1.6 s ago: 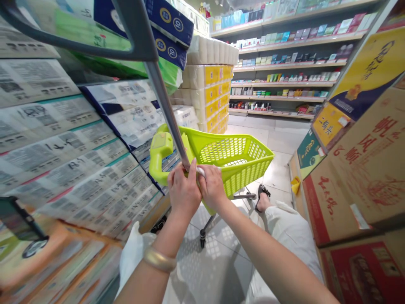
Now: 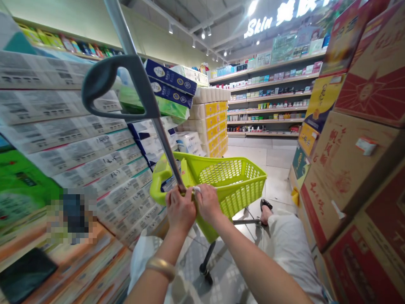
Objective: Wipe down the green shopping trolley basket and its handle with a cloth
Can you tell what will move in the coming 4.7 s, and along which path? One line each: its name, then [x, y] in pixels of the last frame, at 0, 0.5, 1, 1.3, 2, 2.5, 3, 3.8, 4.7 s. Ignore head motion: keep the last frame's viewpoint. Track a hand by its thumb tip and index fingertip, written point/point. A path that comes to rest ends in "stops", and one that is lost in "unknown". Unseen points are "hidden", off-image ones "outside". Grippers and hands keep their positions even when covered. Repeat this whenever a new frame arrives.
green shopping trolley: [209, 182] [205, 185] [201, 187] [200, 188] stops
white cloth: [197, 190] [202, 193] [205, 197] [195, 200] [208, 195] [216, 201] [221, 201] [221, 202] [200, 220]
left hand: [190, 199]/[190, 188] [183, 204]/[185, 192] [176, 207]/[178, 197] [177, 208]/[179, 198] [178, 209]/[180, 197] [180, 209]/[183, 197] stops
right hand: [200, 190]/[197, 190] [203, 195]/[200, 193] [205, 200]/[201, 195] [199, 204]/[194, 197] [206, 209]/[200, 196] [216, 206]/[210, 198] [222, 204]/[217, 197] [220, 209]/[223, 198] [200, 222]/[194, 214]

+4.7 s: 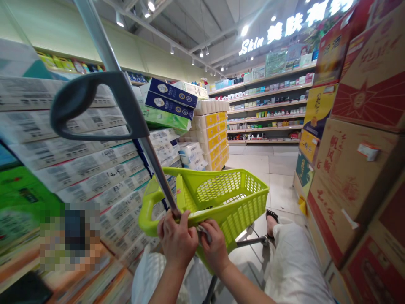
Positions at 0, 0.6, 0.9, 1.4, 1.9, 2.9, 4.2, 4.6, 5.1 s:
green shopping trolley: [204, 203] [206, 203] [205, 201] [206, 202] [207, 203] [206, 204] [198, 209] stops
white cloth: [205, 235] [232, 218] [203, 208] [194, 216] [196, 216] [211, 216] [218, 213] [203, 218] [205, 216]
left hand: [185, 226]/[187, 212] [185, 226]/[189, 212] [186, 227]/[189, 213] [187, 226]/[189, 212] [185, 227]/[189, 212] [207, 224]/[210, 218] [190, 228]/[194, 221] stops
right hand: [206, 237]/[199, 228] [233, 216]/[229, 210] [207, 222]/[198, 212] [200, 224]/[190, 213] [202, 223]/[193, 216] [214, 219]/[209, 217] [218, 217]/[214, 215] [208, 224]/[201, 219] [210, 221]/[204, 217]

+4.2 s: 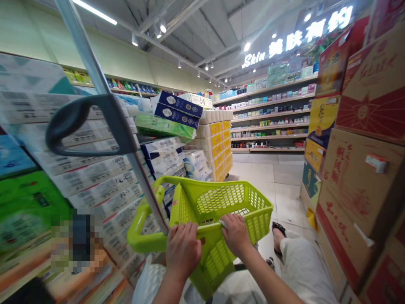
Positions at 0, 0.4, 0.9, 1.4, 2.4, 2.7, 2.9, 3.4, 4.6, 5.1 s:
white cloth: [223, 223] [207, 227] [209, 226] [214, 226] [211, 225] [206, 226] [207, 227] [206, 226] [218, 226] [217, 227]
right hand: [223, 227]/[218, 225] [212, 234]/[206, 229] [214, 231]/[208, 226] [218, 231]/[212, 226] [215, 227]/[210, 226] [211, 229]/[205, 227] [212, 231]/[206, 228] [210, 229]/[204, 227] [220, 229]/[216, 225] [219, 231]/[215, 226]

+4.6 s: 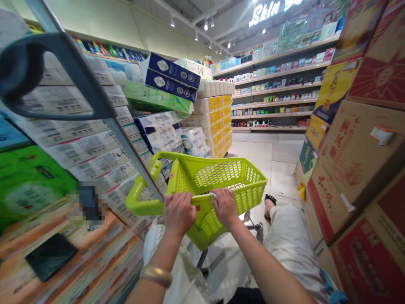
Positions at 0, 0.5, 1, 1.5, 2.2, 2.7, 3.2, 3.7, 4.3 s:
white cloth: [213, 195] [212, 196] [211, 197] [212, 198] [227, 196] [220, 198] [225, 197] [225, 198] [216, 201]
left hand: [189, 204]/[192, 200] [190, 206]/[193, 201] [192, 207]/[195, 201] [192, 207]/[195, 203] [191, 208]/[194, 204] [190, 209]/[193, 205] [190, 209]/[193, 205] [189, 210]/[193, 206] [213, 212]/[214, 197]
right hand: [215, 197]/[211, 194] [214, 199]/[210, 195] [213, 200]/[209, 197] [214, 201]/[210, 197] [227, 199]/[222, 195] [221, 201]/[216, 197] [224, 200]/[220, 197] [224, 201]/[220, 197] [220, 203]/[215, 199]

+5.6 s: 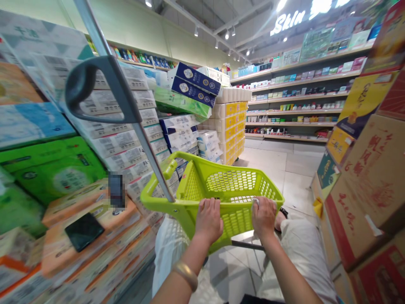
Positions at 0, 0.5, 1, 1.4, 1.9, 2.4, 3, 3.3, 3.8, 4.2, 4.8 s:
white cloth: [256, 201] [248, 201] [244, 203] [232, 203] [231, 204] [230, 199] [230, 202] [246, 201] [245, 202] [231, 204] [232, 203]
right hand: [254, 202]/[251, 200] [247, 203]/[244, 200] [245, 204]/[241, 200] [234, 205]/[231, 202] [234, 205]/[229, 202] [228, 198]/[228, 202] [230, 201]/[228, 198] [245, 200]/[242, 199] [246, 203]/[243, 199] [234, 205]/[231, 201] [234, 205]/[231, 200]

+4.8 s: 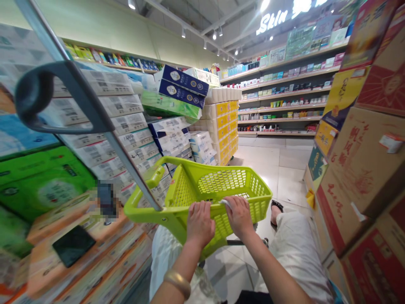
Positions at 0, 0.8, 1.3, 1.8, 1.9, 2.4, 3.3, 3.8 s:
white cloth: [225, 203] [237, 197] [239, 197] [240, 198] [226, 202] [223, 204] [227, 199] [240, 197]
right hand: [228, 204]/[224, 200] [237, 199]/[233, 197] [238, 199]/[235, 196] [239, 199]/[236, 197] [230, 203]/[226, 200] [228, 204]/[224, 201] [230, 201]/[227, 199] [241, 198]/[239, 197]

